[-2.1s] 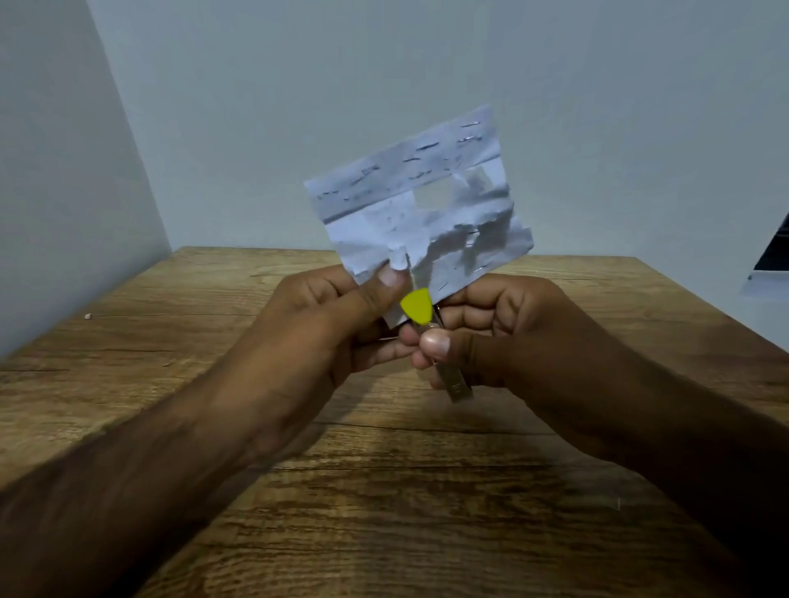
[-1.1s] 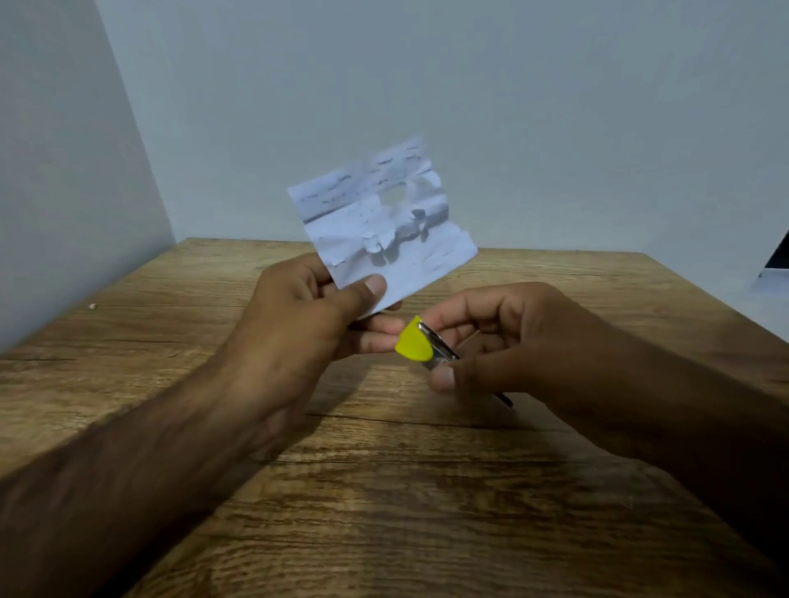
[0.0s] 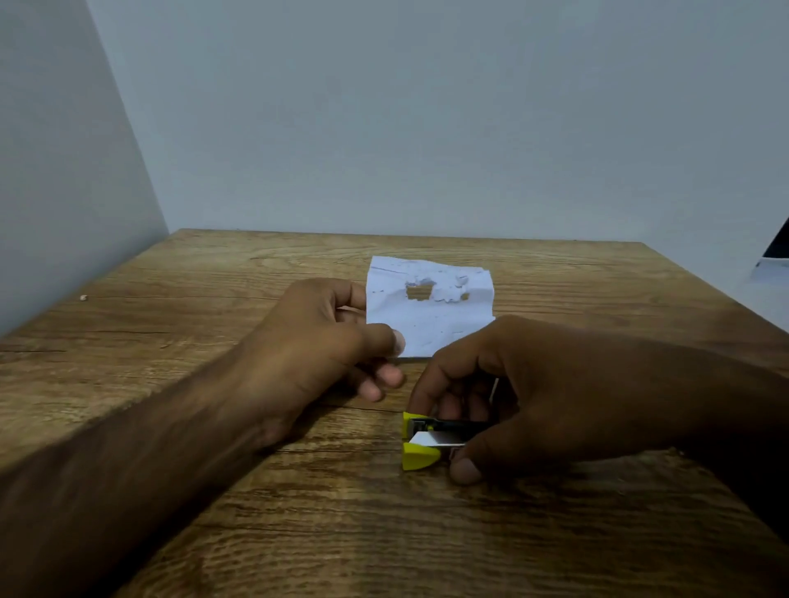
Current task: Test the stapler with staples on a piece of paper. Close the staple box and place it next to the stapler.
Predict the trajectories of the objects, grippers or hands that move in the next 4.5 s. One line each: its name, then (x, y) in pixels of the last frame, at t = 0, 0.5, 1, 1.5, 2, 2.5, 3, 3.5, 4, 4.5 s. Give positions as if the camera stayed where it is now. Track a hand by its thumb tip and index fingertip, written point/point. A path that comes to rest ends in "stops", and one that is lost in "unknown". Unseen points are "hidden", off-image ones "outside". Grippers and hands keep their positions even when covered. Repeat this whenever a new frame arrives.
torn white paper: (430, 308) (426, 328) (455, 338) (533, 323) (630, 266) (626, 247) (619, 254) stops
metal stapler with yellow tips: (454, 439) (454, 440) (482, 447) (482, 447) (482, 447) (482, 447) (482, 447) (482, 447) (441, 458) (427, 421)
left hand: (398, 346)/(400, 324) (404, 351)/(392, 343) (430, 355)/(407, 319) (514, 340)/(503, 359) (632, 285)/(606, 286) (626, 270)/(605, 257) (579, 275)/(561, 278) (500, 296)/(507, 319) (462, 287)/(470, 314) (435, 309)/(432, 352)
right hand: (446, 481)/(407, 425) (440, 487)/(408, 425) (476, 376)/(461, 347) (564, 344)/(548, 342) (654, 290)/(636, 273) (637, 271)/(630, 253) (640, 262)/(628, 232) (621, 410)/(535, 346) (469, 540)/(442, 486) (443, 461)/(436, 410)

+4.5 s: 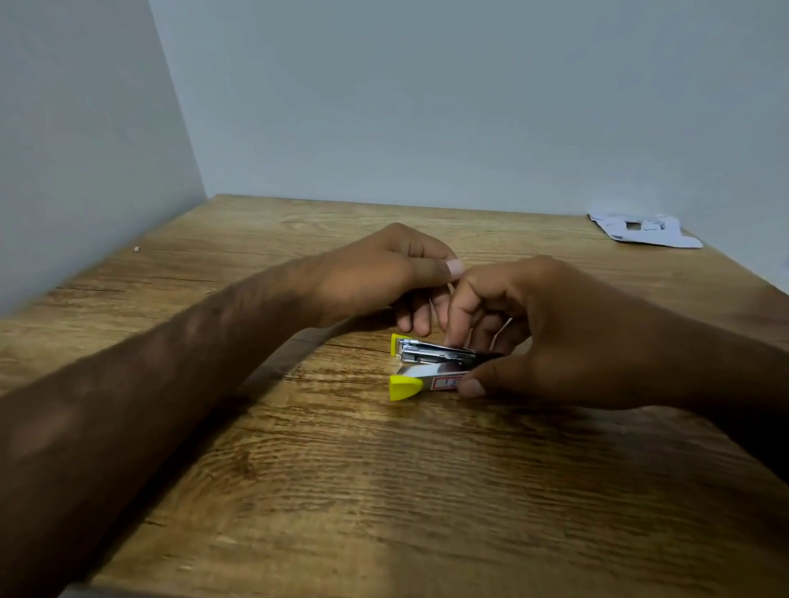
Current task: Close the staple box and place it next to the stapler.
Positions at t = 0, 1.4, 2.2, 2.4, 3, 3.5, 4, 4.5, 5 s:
metal stapler with yellow tips: (444, 367) (454, 379) (448, 382) (427, 383) (417, 387) (396, 365) (375, 343) stops
blue and white staple box: hidden (723, 399) (494, 361) (470, 375) (536, 367) (621, 384) (608, 394) (636, 400) (629, 397)
left hand: (457, 268)/(451, 308) (472, 462)/(513, 380) (457, 432)/(504, 337) (454, 430)/(497, 337) (418, 431)/(480, 347) (701, 464)/(665, 368) (610, 425)/(606, 385) (596, 421)/(616, 386) (600, 439)/(573, 386)
right hand: (457, 397)/(453, 351) (769, 452)/(678, 373) (512, 396)/(465, 347) (476, 405)/(435, 356) (555, 406)/(529, 367) (646, 440)/(633, 380) (650, 428)/(630, 364) (749, 425)/(694, 335) outside

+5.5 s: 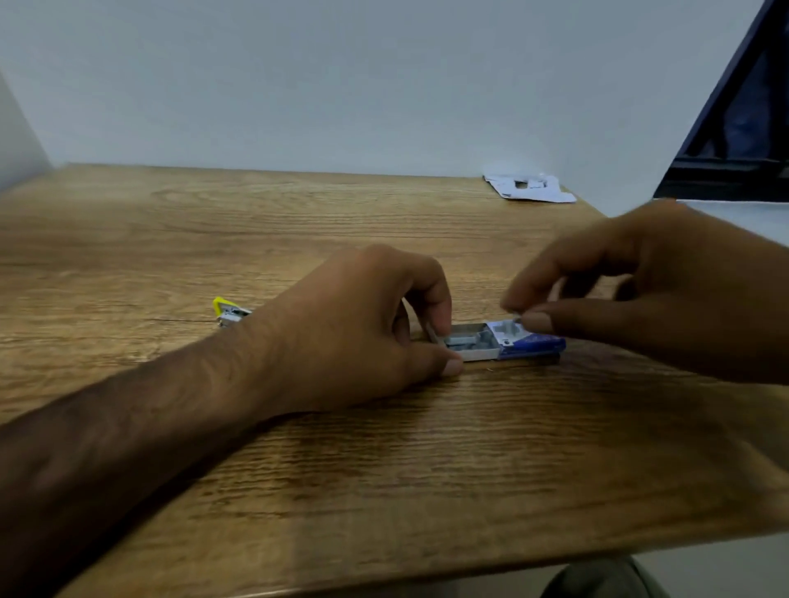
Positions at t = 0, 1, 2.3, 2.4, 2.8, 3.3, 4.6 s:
metal stapler with yellow tips: (233, 313) (233, 313) (249, 355) (225, 356) (226, 348) (241, 350) (299, 175)
blue and white staple box: (512, 340) (510, 342) (257, 312) (253, 337) (275, 335) (291, 330) (317, 166)
small strip of staples: (514, 317) (473, 344) hidden hidden hidden hidden hidden
left hand: (465, 367)/(443, 336) (473, 370)/(455, 345) (236, 416)/(268, 295) (249, 400)/(274, 301) (261, 377)/(276, 300) (275, 381)/(284, 307) (315, 189)/(298, 142)
right hand: (523, 326)/(495, 310) (545, 357)/(493, 315) (239, 356)/(241, 317) (232, 376)/(236, 331) (258, 376)/(249, 325) (283, 374)/(277, 324) (342, 198)/(343, 161)

